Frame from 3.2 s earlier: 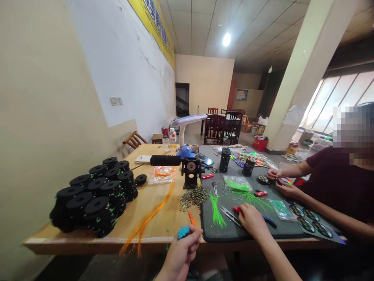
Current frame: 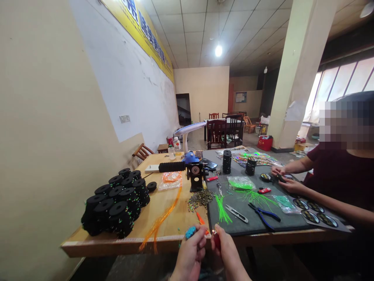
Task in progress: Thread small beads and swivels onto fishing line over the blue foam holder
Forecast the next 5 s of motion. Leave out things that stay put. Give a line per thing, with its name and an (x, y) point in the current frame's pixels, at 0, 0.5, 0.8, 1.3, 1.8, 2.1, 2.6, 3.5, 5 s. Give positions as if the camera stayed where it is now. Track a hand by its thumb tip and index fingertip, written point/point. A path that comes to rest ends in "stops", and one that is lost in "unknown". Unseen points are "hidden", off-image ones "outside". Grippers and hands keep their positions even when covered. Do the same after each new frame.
red lighter: (217, 240) (247, 210) (245, 210) (247, 216) stops
thin fishing line: (209, 233) (188, 238) (177, 240) (159, 243) (160, 242) (162, 240) (161, 238) (189, 211) (196, 220)
left hand: (206, 226)/(201, 231) (206, 227)/(203, 234) (186, 225)/(183, 228) (171, 248)/(170, 254) (171, 247)/(171, 256) (170, 243)/(171, 254) (167, 240)/(168, 251) (186, 218)/(190, 218) (194, 218)/(195, 230)
right hand: (215, 220)/(213, 248) (247, 209)/(248, 213) (244, 210)/(245, 207) (205, 233)/(201, 233) (185, 230)/(185, 235) (181, 235)/(182, 236) (181, 232)/(182, 236) (188, 213)/(193, 217) (198, 212)/(200, 219)

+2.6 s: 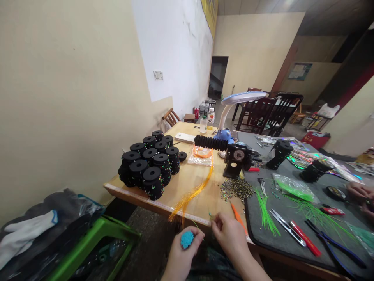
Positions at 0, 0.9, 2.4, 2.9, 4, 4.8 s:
thin fishing line: (195, 224) (234, 210) (244, 226) (242, 224) (229, 231) (228, 230)
left hand: (204, 232)/(201, 241) (230, 217)/(237, 221) (247, 226)/(238, 234) (239, 227)/(232, 233) (232, 222)/(227, 226) (231, 220)/(226, 225)
right hand: (214, 222)/(215, 227) (233, 213)/(238, 219) (252, 221)/(247, 225) (254, 217)/(248, 221) (230, 231)/(231, 239) (229, 231)/(232, 238)

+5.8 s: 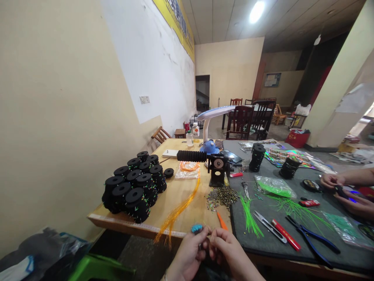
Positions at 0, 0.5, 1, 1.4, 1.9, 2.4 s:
thin fishing line: (208, 238) (208, 237) (208, 236) (208, 237) (208, 233) (205, 221)
left hand: (209, 227)/(208, 234) (209, 227)/(208, 235) (208, 227)/(208, 234) (209, 227)/(208, 234) (209, 224)/(207, 233) (205, 211)/(202, 219)
right hand: (208, 237)/(212, 245) (208, 238)/(212, 245) (208, 237)/(212, 245) (208, 236)/(212, 246) (208, 228)/(209, 240) (203, 222)/(209, 228)

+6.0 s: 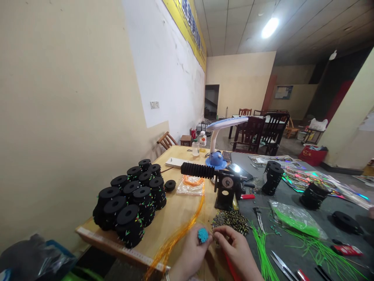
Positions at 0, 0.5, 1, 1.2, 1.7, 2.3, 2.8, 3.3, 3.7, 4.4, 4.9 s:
red lighter: (303, 276) (303, 276) (303, 276) (303, 276) (303, 276) (303, 276) (303, 276) (303, 276) (302, 273) outside outside
thin fishing line: (213, 233) (212, 233) (220, 241) (224, 251) outside outside outside (223, 280) (224, 275) (231, 272) (233, 274)
left hand: (213, 235)/(209, 239) (215, 260)/(225, 259) (220, 252)/(219, 247) (223, 260)/(225, 257) outside outside outside outside (224, 275)/(222, 280) (230, 277)/outside (231, 279)/outside
right hand: (214, 233)/(212, 235) (211, 225)/(212, 232) (225, 238)/(221, 238) (228, 251)/(222, 249) outside/(230, 260) outside/(227, 266) outside/(227, 267) outside outside (246, 256)/outside (244, 259)/outside

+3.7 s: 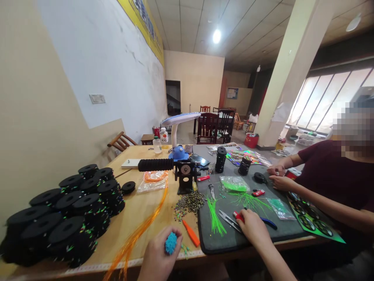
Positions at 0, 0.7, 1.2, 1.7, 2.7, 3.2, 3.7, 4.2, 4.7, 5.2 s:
red lighter: (238, 216) (201, 237) (198, 237) (198, 237) (205, 234) (229, 214) (234, 219) stops
thin fishing line: (182, 236) (186, 231) (188, 232) (188, 232) (190, 237) (188, 241) (187, 239) (184, 236) stops
left hand: (181, 236)/(180, 241) (185, 235)/(186, 240) (186, 235)/(187, 241) (186, 235)/(187, 241) (189, 239)/(187, 243) (188, 238)/(184, 242) (185, 234)/(181, 240) (181, 238)/(179, 241) (182, 246)/(182, 248) (179, 234)/(179, 242)
right hand: (240, 216)/(240, 220) (198, 216)/(196, 244) (196, 219)/(196, 244) (196, 219)/(195, 243) (190, 232)/(192, 237) (223, 214)/(224, 210) (204, 226)/(202, 225) (186, 226)/(189, 232) (177, 229)/(182, 235) (181, 231)/(185, 237)

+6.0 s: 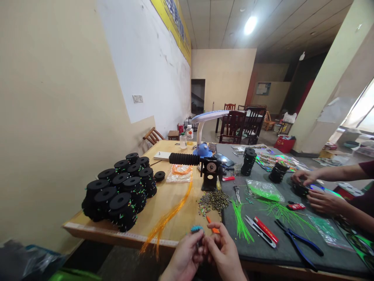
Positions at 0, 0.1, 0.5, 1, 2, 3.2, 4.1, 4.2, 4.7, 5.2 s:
thin fishing line: (205, 235) (205, 235) (205, 235) (206, 235) (195, 230) (199, 214) (203, 214) (205, 219) (212, 219) hidden
left hand: (207, 229)/(205, 241) (207, 230)/(205, 241) (207, 229)/(204, 239) (207, 230)/(204, 240) (196, 215)/(195, 222) (199, 203)/(196, 206) (203, 204)/(200, 207) (209, 212)/(204, 215) (208, 207)/(205, 209) (248, 206)/(249, 206)
right hand: (206, 235)/(208, 229) (207, 234)/(208, 228) (206, 236)/(207, 230) (207, 234)/(209, 228) (195, 237)/(203, 248) (199, 215)/(200, 225) (204, 219)/(202, 220) (207, 220)/(204, 219) (217, 225)/(220, 234) (217, 229)/(220, 236)

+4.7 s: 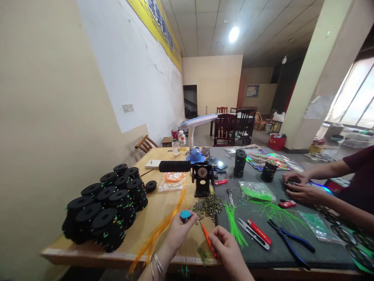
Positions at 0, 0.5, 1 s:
left hand: (198, 215)/(196, 217) (240, 209)/(241, 209) (245, 205)/(242, 204)

